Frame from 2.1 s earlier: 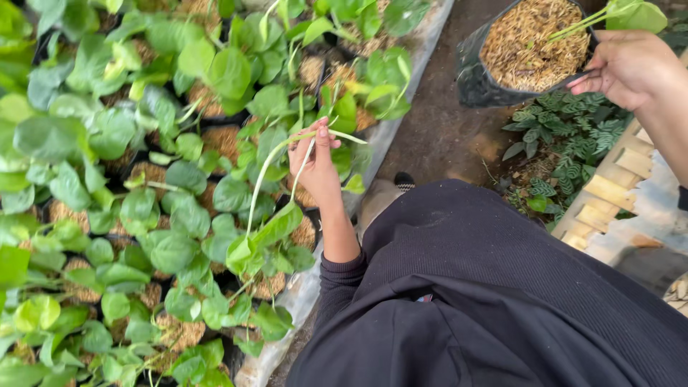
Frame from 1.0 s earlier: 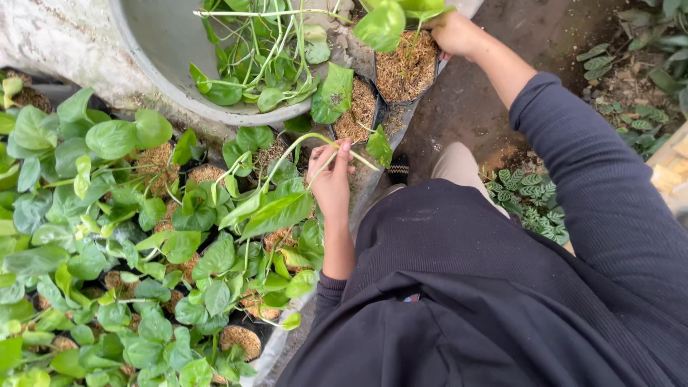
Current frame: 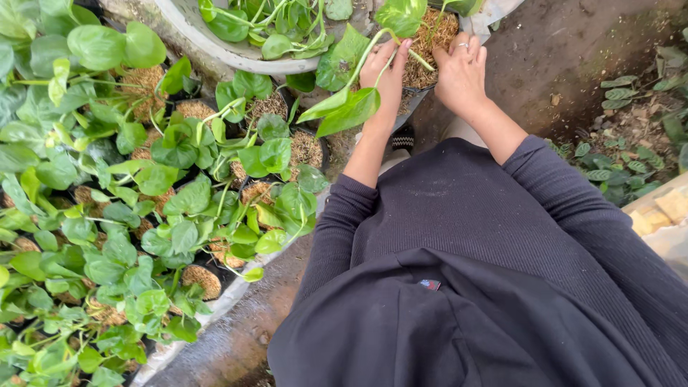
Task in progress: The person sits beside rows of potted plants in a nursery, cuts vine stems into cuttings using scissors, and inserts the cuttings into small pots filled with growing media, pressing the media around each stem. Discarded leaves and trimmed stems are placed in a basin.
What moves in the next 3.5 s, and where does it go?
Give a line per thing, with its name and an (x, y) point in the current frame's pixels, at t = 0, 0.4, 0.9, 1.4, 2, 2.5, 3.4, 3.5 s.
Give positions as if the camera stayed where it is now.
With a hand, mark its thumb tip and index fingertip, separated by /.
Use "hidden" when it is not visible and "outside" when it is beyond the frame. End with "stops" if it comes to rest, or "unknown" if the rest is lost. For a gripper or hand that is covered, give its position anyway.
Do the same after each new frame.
curved two-leaf pothos cutting: (368, 59) (401, 73) (428, 95) (431, 86) (423, 87) (430, 94) (424, 86) (422, 85)
left hand: (407, 41)/(401, 36) (418, 35)/(410, 33) (444, 50)/(444, 35) (481, 51)/(477, 25) (422, 75)/(419, 65) (429, 63)/(425, 63) (430, 44)/(428, 37) (428, 44)/(424, 35)
right hand: (448, 71)/(439, 55) (455, 73)/(444, 59) (445, 52)/(447, 42) (469, 47)/(468, 48) (461, 61)/(459, 60) (463, 62)/(462, 59) (464, 67)/(458, 45) (459, 74)/(458, 50)

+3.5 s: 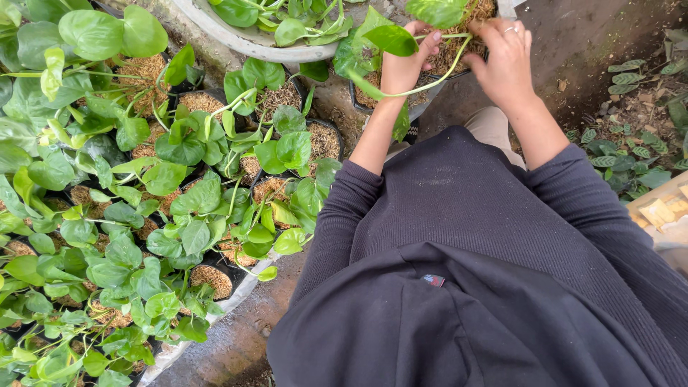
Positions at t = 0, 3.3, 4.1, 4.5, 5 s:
curved two-leaf pothos cutting: (441, 69) (419, 73) stops
long pothos vine stem: hidden (145, 223) outside outside (397, 312)
left hand: (446, 24)/(440, 15) (136, 233)/(123, 223) outside outside (397, 314)/(393, 307)

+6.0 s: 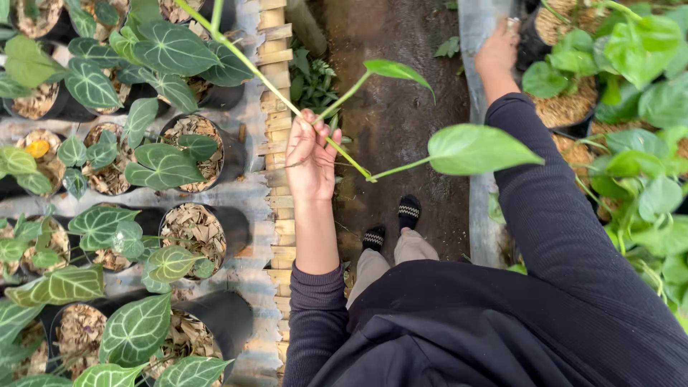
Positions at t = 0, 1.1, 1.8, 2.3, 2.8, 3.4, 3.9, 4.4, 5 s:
long pothos vine stem: (310, 120) (396, 233) outside outside outside hidden hidden hidden hidden
steel knife with dark handle: hidden (457, 268) outside outside outside outside outside outside outside
left hand: (304, 120)/(311, 118) (390, 236)/(400, 247) outside outside outside outside outside outside outside
right hand: (482, 33)/outside (464, 255)/(469, 242) outside outside outside outside outside outside outside

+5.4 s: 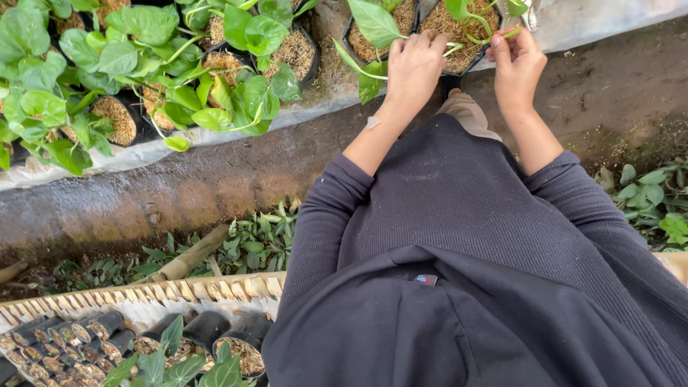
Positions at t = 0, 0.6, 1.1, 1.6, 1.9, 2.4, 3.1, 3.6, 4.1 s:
single-leaf pothos cutting: (486, 40) (467, 33) (461, 41) (462, 45) (460, 50) (462, 41) (468, 21) (467, 23) (472, 20)
left hand: (441, 58)/(446, 33) (453, 57)/(453, 34) (459, 64)/(458, 37) (457, 68)/(456, 39) (457, 82)/(453, 46) (446, 74)/(431, 68) (457, 17)/(448, 17) (451, 13)/(441, 9) (445, 39)/(441, 17)
right hand: (496, 36)/(496, 37) (480, 38)/(489, 34) (470, 40)/(479, 37) (476, 44)/(483, 39) (481, 44)/(482, 38) (476, 43)/(479, 37) (474, 42)/(483, 42) (489, 49)/(492, 40) (487, 46)/(495, 46)

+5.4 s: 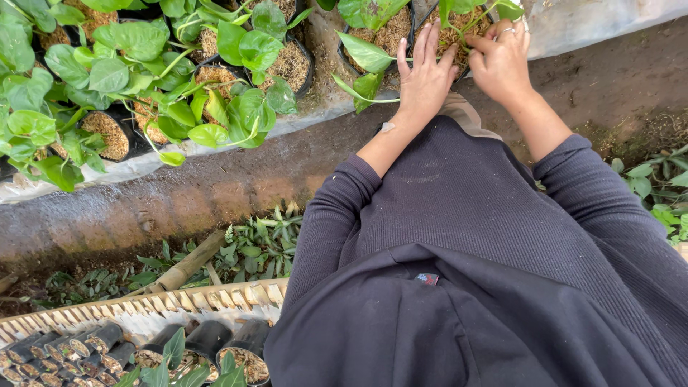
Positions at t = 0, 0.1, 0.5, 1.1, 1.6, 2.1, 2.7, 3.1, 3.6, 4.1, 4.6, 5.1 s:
black polybag pot with rice husks and pothos: (458, 38) (458, 38) (451, 42) (464, 53) (466, 25) (425, 19) (412, 35) (389, 36) (385, 35) (371, 45) (257, 181) (183, 213)
curved two-leaf pothos cutting: (382, 82) (382, 82) (404, 84) (408, 84) (446, 60) (484, 14) (418, 21) (433, 118) outside (344, 33) (223, 214) (208, 253)
single-leaf pothos cutting: (460, 30) (460, 30) (469, 28) (499, 50) (491, 37) (466, 34) (437, 30) (419, 37) (420, 39) (399, 22) (251, 157) (166, 202)
left hand: (458, 63)/(455, 38) (451, 65)/(454, 46) (407, 133)/(418, 122) (407, 128)/(408, 104) (473, 56)/(477, 14) (480, 34)/(476, 12) (407, 12)/(392, 1) (406, 67)/(410, 56) (416, 45)/(405, 22) (319, 111)/(312, 85) (261, 217)/(243, 199) (211, 234)/(193, 228)
right hand: (483, 51)/(473, 42) (487, 44)/(483, 43) (482, 30)/(491, 6) (500, 60)/(488, 31) (495, 44)/(490, 1) (468, 27)/outside (447, 36)/outside (431, 36)/outside (430, 33)/outside (415, 8)/outside (257, 129)/(230, 138) (162, 183)/(150, 190)

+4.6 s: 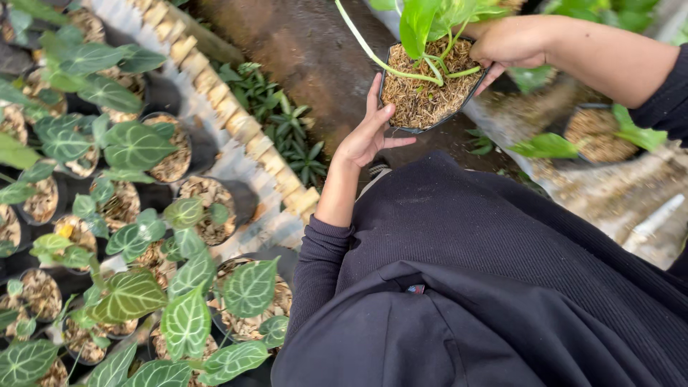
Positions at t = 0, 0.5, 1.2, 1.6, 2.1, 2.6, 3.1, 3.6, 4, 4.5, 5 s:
black polybag pot with rice husks and pothos: (428, 84) (340, 19) outside outside outside outside outside outside stops
curved two-leaf pothos cutting: (385, 62) (298, 59) outside outside outside outside outside outside stops
single-leaf pothos cutting: (454, 69) outside outside outside outside outside hidden hidden hidden hidden hidden
left hand: (390, 103)/(379, 75) (320, 54)/(303, 30) outside outside outside outside outside outside outside outside outside
right hand: (475, 64)/(441, 37) outside outside outside outside outside outside outside outside outside outside

